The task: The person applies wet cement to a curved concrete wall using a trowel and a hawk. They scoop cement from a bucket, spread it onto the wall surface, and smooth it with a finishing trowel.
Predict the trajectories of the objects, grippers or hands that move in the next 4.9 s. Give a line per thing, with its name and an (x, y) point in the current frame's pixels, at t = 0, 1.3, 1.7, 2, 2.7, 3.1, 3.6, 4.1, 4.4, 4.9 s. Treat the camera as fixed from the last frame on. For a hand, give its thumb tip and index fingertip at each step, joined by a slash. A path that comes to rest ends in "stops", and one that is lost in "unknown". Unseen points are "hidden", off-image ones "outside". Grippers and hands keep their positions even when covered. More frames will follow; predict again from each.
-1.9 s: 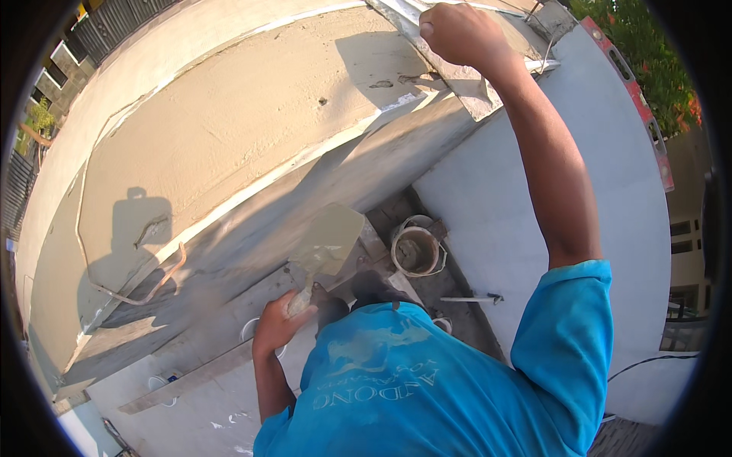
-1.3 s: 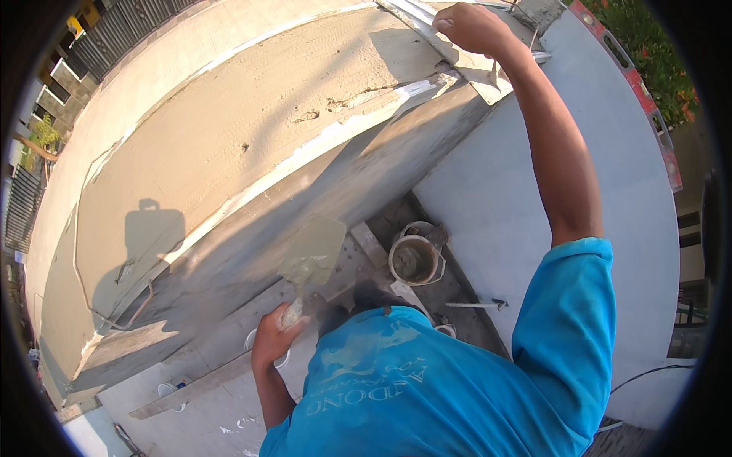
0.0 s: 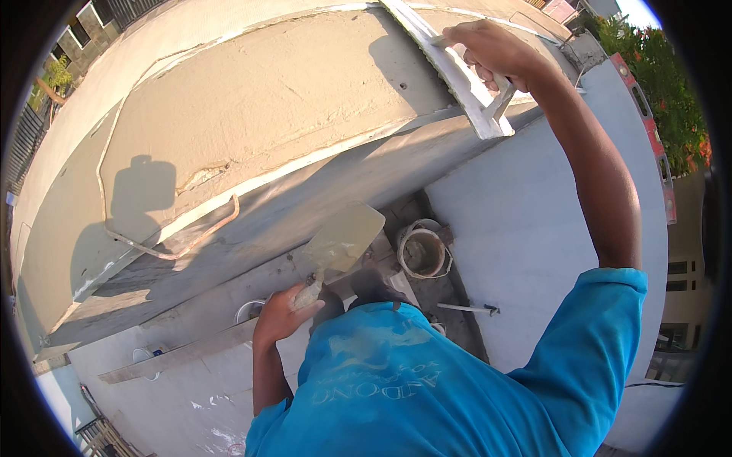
wooden-handled trowel: (327, 260) (512, 201) (566, 175) (542, 106) (398, 44) (220, 135) (191, 210) (191, 225) (146, 244) (107, 284)
long rectangular plastering float: (452, 66) (621, 190) (550, 176) (585, 150) (439, 35) (452, 35) (437, 50) (502, 57) (473, 67) (292, 104)
left hand: (321, 306)/(308, 291) (510, 220)/(505, 227) (557, 181)/(560, 197) (556, 161)/(531, 133) (455, 96)/(407, 68) (282, 235)/(214, 156) (232, 310)/(190, 232) (232, 340)/(183, 253) (193, 358)/(146, 267) (151, 379)/(110, 297)
right hand: (447, 35)/(450, 47) (600, 205)/(603, 178) (551, 190)/(549, 177) (581, 185)/(585, 169) (448, 71)/(458, 48) (468, 36)/(471, 29) (440, 43)/(441, 35) (497, 42)/(503, 51) (472, 41)/(479, 55) (267, 62)/(291, 59)

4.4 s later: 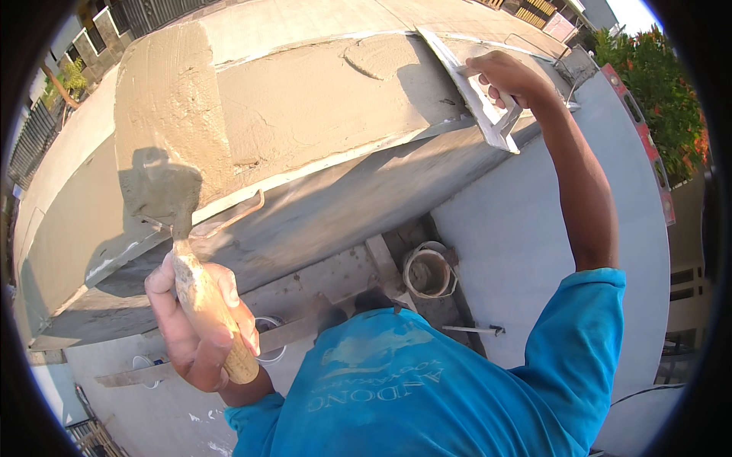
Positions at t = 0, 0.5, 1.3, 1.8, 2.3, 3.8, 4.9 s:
wooden-handled trowel: (181, 219) (132, 256) (106, 259) (107, 259) (119, 235) (369, 115) (492, 262)
long rectangular plastering float: (469, 87) (312, 117) (323, 94) (271, 134) (416, 101) (578, 143) (472, 253)
left hand: (212, 325)/(174, 244) (163, 351)/(131, 273) (138, 343)/(107, 277) (138, 344)/(115, 275) (142, 331)/(123, 261) (399, 278)/(321, 154) (472, 265)/(454, 252)
right hand: (467, 63)/(474, 75) (293, 79)/(312, 79) (326, 57)/(339, 81) (245, 100)/(254, 95) (406, 68)/(407, 74) (585, 128)/(572, 124) (470, 284)/(467, 269)

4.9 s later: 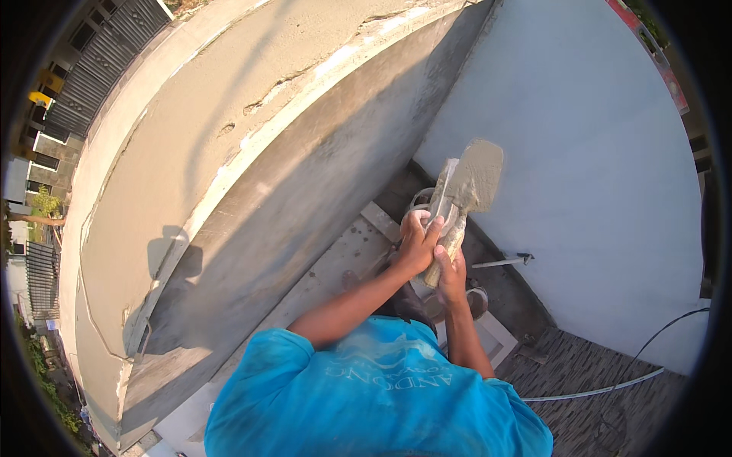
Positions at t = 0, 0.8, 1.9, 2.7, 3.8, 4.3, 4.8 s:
wooden-handled trowel: (462, 210) (447, 254) (420, 238) (426, 245) (416, 250) (406, 238) (420, 243)
long rectangular plastering float: (440, 206) (380, 221) (395, 203) (401, 207) (399, 204) (403, 201) (405, 200)
left hand: (441, 220)/(423, 210) (386, 244)/(381, 245) (409, 215)/(411, 210) (417, 220)/(418, 213) (407, 217)/(407, 211) (411, 218)/(406, 211) (413, 220)/(410, 214)
right hand: (439, 246)/(439, 226) (444, 269)/(450, 273) (419, 249)/(424, 242) (429, 249)/(435, 249) (419, 251)/(423, 254) (406, 240)/(406, 241) (422, 249)/(416, 251)

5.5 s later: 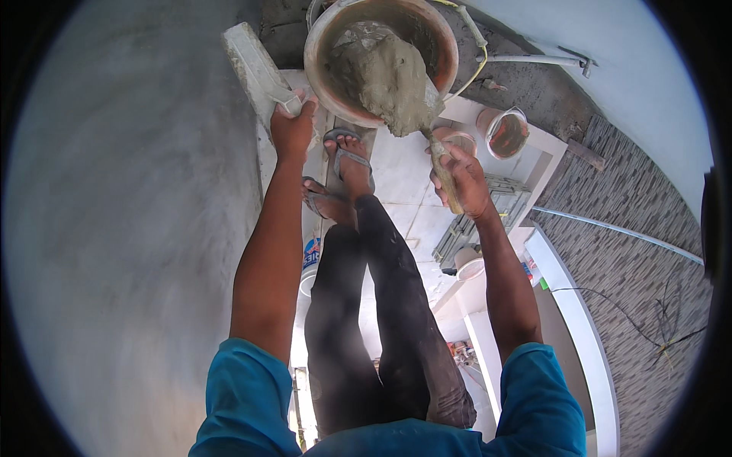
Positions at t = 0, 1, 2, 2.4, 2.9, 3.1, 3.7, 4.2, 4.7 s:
long rectangular plastering float: (265, 86) (210, 328) hidden hidden hidden hidden hidden hidden hidden
left hand: (311, 99)/(300, 92) (271, 368)/(237, 315) unknown

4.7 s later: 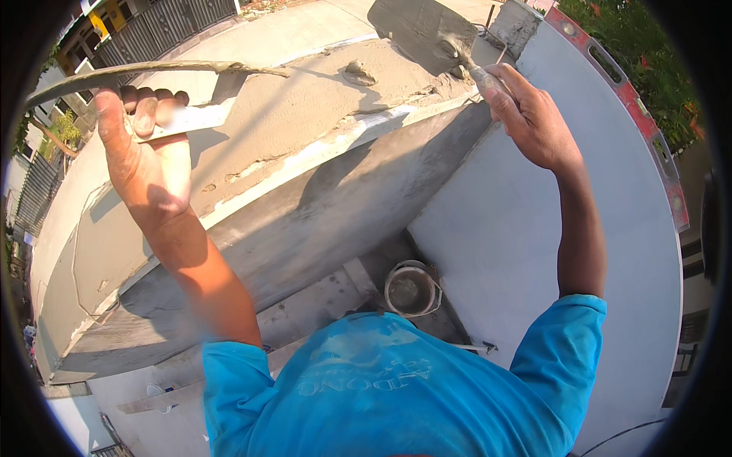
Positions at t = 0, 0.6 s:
wooden-handled trowel: (461, 55) (483, 61)
long rectangular plastering float: (154, 78) (161, 274)
left hand: (99, 106)/(125, 110) (135, 303)/(121, 278)
right hand: (483, 97)/(486, 75) (500, 73)/(503, 66)

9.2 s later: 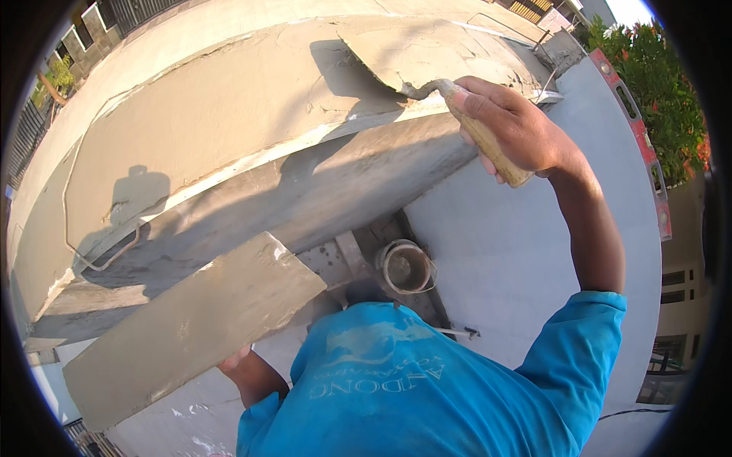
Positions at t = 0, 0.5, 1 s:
wooden-handled trowel: (426, 90) (335, 63) (282, 41)
long rectangular plastering float: (200, 329) (200, 352) (216, 365)
left hand: (210, 297)/(189, 298) (217, 309)/(195, 313) (244, 326)/(218, 332)
right hand: (459, 90)/(451, 104) (384, 43)/(377, 69) (308, 33)/(296, 29)

